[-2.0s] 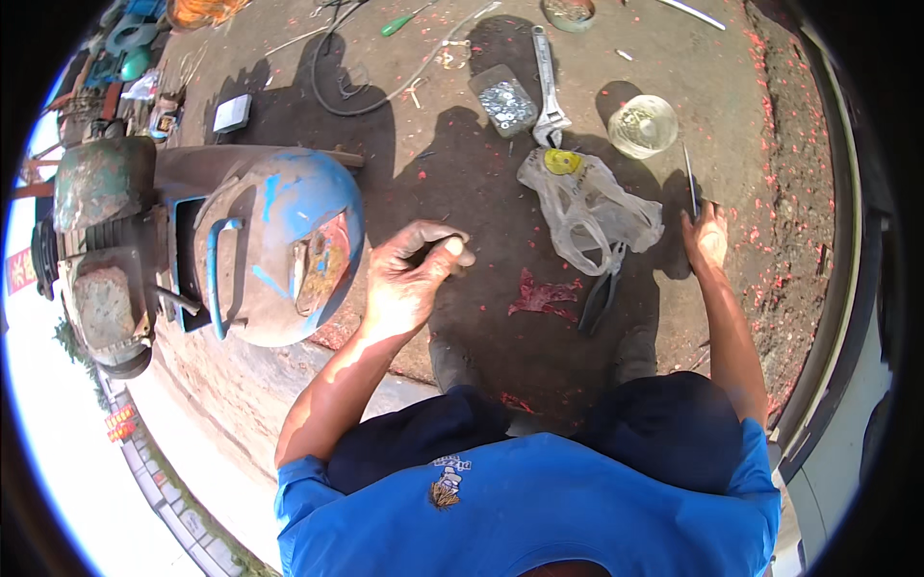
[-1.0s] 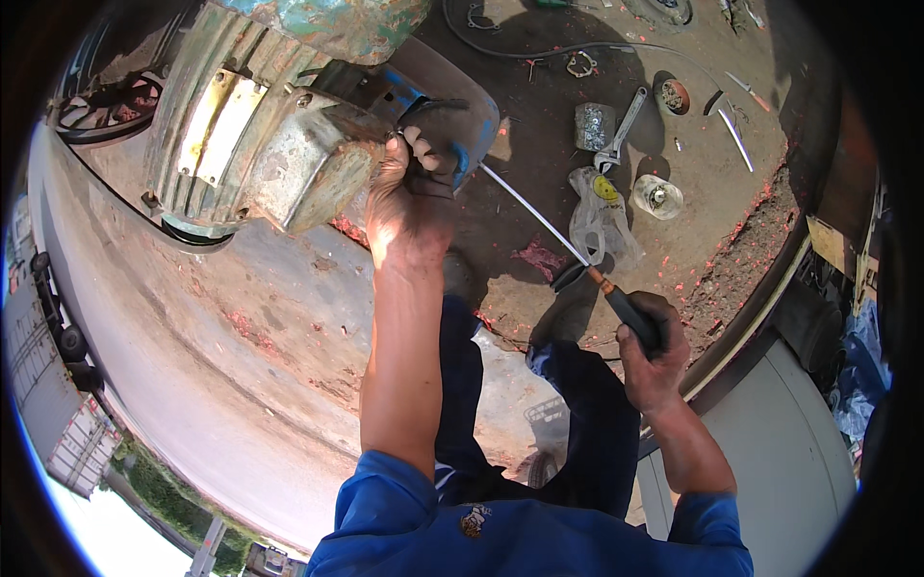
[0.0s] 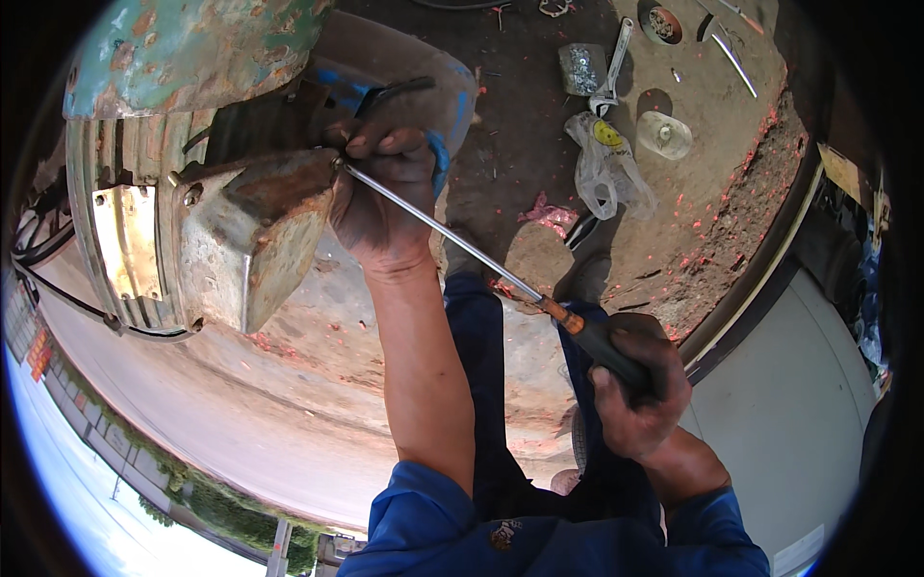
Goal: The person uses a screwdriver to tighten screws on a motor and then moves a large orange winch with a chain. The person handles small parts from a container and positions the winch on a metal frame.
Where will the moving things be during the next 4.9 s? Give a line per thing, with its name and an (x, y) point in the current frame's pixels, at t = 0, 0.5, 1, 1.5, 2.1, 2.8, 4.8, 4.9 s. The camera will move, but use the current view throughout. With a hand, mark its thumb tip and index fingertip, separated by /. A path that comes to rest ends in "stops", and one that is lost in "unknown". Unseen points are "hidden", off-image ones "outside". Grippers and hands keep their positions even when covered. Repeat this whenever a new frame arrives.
long screwdriver with black and orange handle: (527, 288) (524, 290) (531, 275) (535, 290) (537, 297) (561, 319) stops
left hand: (327, 165)/(321, 137) (328, 162)/(323, 138) (329, 168)/(320, 145) (340, 185)/(324, 149) (315, 159)/(325, 144) (299, 155)/(320, 154) (324, 198)/(341, 168) (325, 199)/(341, 168)
right hand: (606, 385)/(621, 348) (603, 379)/(620, 344) (626, 361)/(636, 317) (621, 373)/(642, 345) (623, 403)/(641, 332) (618, 420)/(630, 343) (616, 396)/(610, 363) (616, 387)/(610, 355)

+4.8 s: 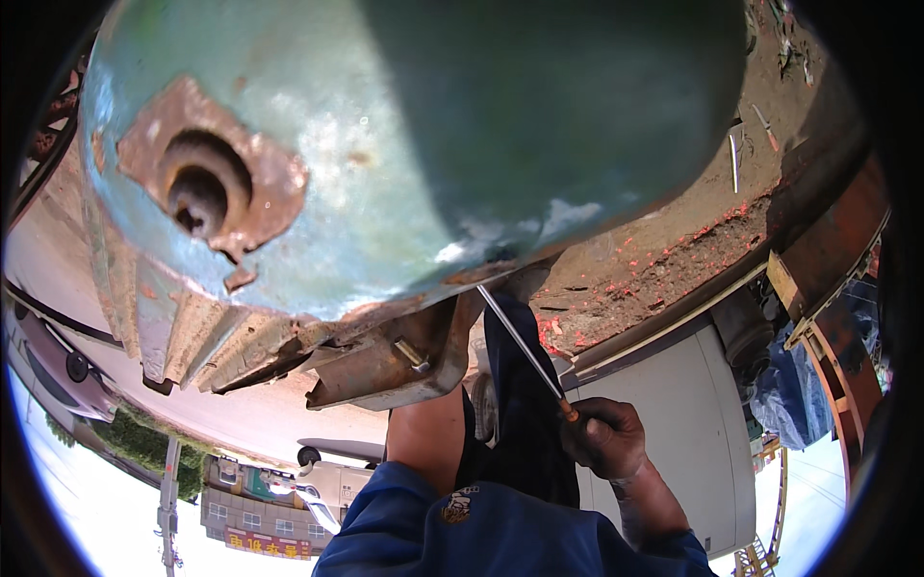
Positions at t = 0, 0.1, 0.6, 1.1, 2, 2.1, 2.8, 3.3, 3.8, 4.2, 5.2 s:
long screwdriver with black and orange handle: (549, 382) (550, 380) (546, 368) (548, 363) (537, 357) (537, 363) (543, 347) (534, 356) (532, 365) (535, 363) (540, 348)
left hand: (415, 248)/(428, 213) (415, 248)/(428, 213) (418, 240)/(430, 213) (415, 270)/(417, 228) (420, 284)/(430, 247) (415, 278)/(425, 243) (418, 277)/(430, 246) (404, 273)/(416, 237) (442, 283)/(453, 246) (424, 281)/(439, 250) (413, 261)/(434, 240)
right hand: (576, 433)/(574, 411) (577, 428)/(574, 405) (570, 422)/(567, 399) (564, 426)/(560, 406) (565, 417)/(553, 404) (566, 417)/(553, 405) (565, 406)/(542, 404) (572, 402)/(556, 393) (573, 406)/(556, 402) (576, 411)/(548, 420) (568, 418)/(556, 408)

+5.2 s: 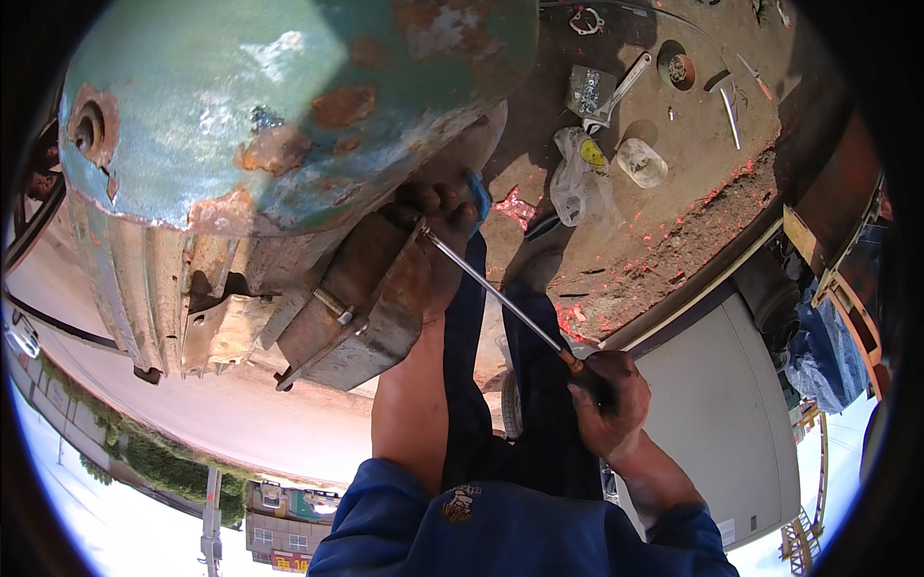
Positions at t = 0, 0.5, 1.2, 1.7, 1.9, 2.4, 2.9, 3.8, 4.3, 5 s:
long screwdriver with black and orange handle: (539, 330) (541, 329) (531, 360) (530, 343) (531, 362) (551, 354) (547, 347) (536, 349) (529, 340) (531, 316)
small metal screw: (423, 228) (435, 233) (433, 247) (426, 235) (430, 240) hidden hidden (431, 248) (426, 216) (425, 214)
left hand: (382, 246)/(400, 223) (400, 248)/(405, 225) (414, 263)/(409, 235) (399, 251)/(396, 227) (395, 249)/(401, 227) (402, 237)/(412, 226) (422, 242)/(423, 223) (379, 221)/(418, 219) (428, 247)/(442, 208) (567, 361)/(583, 368)
right hand: (576, 402)/(563, 393) (575, 403)/(564, 392) (584, 407)/(562, 402) (575, 414)/(559, 399) (574, 409)/(560, 398) (574, 411)/(563, 400) (574, 420)/(570, 397) (563, 423)/(562, 398) (566, 410)/(547, 405) (549, 224)/(555, 227)

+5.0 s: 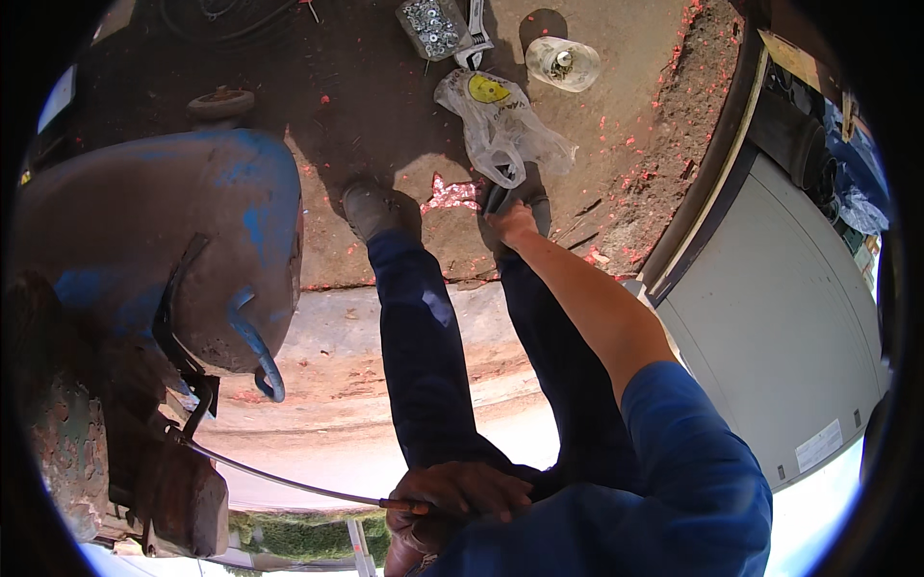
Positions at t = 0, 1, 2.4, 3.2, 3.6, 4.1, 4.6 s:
long screwdriver with black and orange handle: (339, 496) (314, 428) (440, 444) (368, 461) (455, 495) outside (501, 574)
black-handled pliers: (500, 199) hidden hidden hidden (77, 264) outside (784, 419)
left hand: (417, 530)/(462, 519) (440, 533)/(475, 507) (490, 508)/(520, 485) (394, 494)/(435, 487) (508, 523)/(516, 519) outside (486, 567)/(489, 568)
right hand: (487, 198)/(500, 193) (504, 413)/(494, 380) (86, 368)/(98, 362) (75, 402)/(117, 364) (417, 202)/(436, 146) outside/(686, 565) (773, 410)/(768, 402)

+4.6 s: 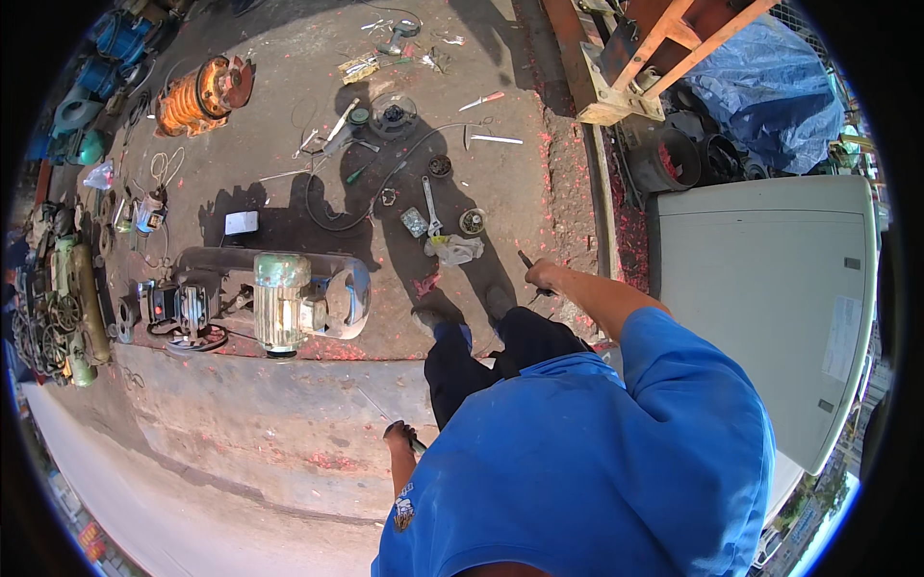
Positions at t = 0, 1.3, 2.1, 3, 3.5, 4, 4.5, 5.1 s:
long screwdriver with black and orange handle: (416, 444) (570, 315) (514, 319) (379, 301) (255, 327) (243, 317) (257, 311) (286, 319)
black-handled pliers: (531, 270) (572, 298) hidden (417, 321) (267, 356) (255, 350) (273, 345) (303, 352)
large spoked pulley wheel: (198, 343) (198, 343) (198, 343) (198, 343) (188, 336) (183, 343) (172, 357) (153, 364)
left hand: (400, 416)/(402, 419) (431, 423)/(433, 420) (367, 425)/(371, 418) (266, 414)/(273, 409) (159, 342)/(166, 334) (154, 337)/(164, 333) (154, 350)/(166, 349) (196, 360)/(204, 360)
right hand: (528, 273)/(536, 277) (568, 308)/(571, 305) (516, 327)/(519, 323) (400, 318)/(405, 313) (261, 350)/(267, 344) (247, 341)/(254, 334) (264, 337)/(271, 330) (295, 345)/(301, 340)

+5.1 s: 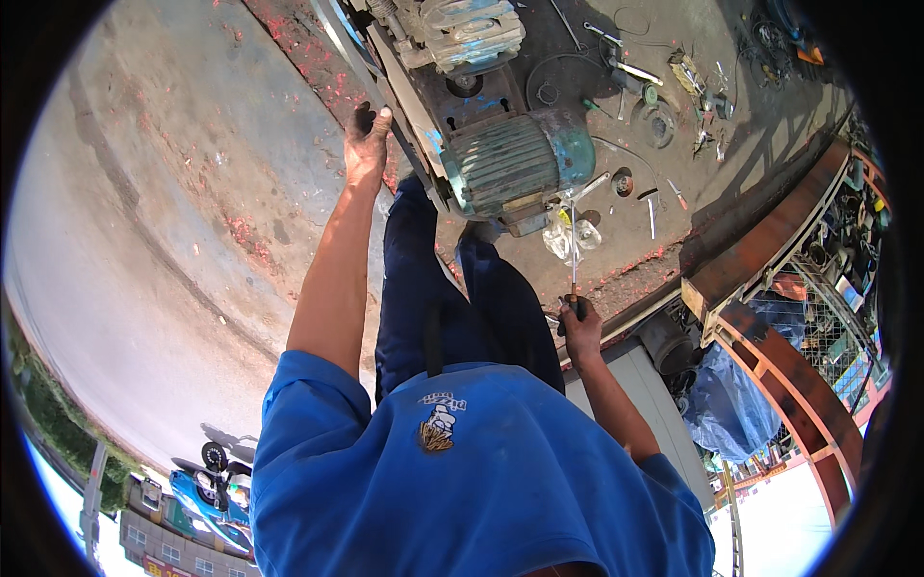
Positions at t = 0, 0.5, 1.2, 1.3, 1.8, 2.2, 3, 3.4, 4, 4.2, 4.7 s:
long screwdriver with black and orange handle: (575, 271) (573, 276) (557, 281) (557, 279) (558, 261) (567, 272) (554, 274) (553, 267) (573, 279) (592, 283) (616, 309)
black-handled pliers: (562, 319) (561, 323) (548, 328) (548, 327) (550, 309) (576, 301) (565, 295) (546, 290) (564, 316) (583, 327) (606, 341)
large spoked pulley wheel: (344, 36) (344, 36) (355, 52) (355, 51) (347, 18) (351, 27) (347, 36) (351, 43) (350, 27) stops
left hand: (386, 107)/(368, 104) (412, 139)/(407, 148) (380, 99)/(390, 99) (382, 102)/(390, 102) (405, 112)/(398, 121) (352, 103)/(354, 106) (353, 55)/(346, 63) outside (378, 165)/(368, 160) (390, 274)/(388, 272) (417, 342)/(413, 333)
right hand: (563, 306)/(563, 302) (562, 314)/(563, 307) (547, 315)/(551, 309) (547, 316)/(550, 310) (550, 300)/(552, 294) (554, 305)/(556, 301) (544, 306)/(545, 303) (544, 296)/(545, 292) (562, 308)/(563, 301) (584, 316)/(584, 310) (607, 333)/(608, 326)

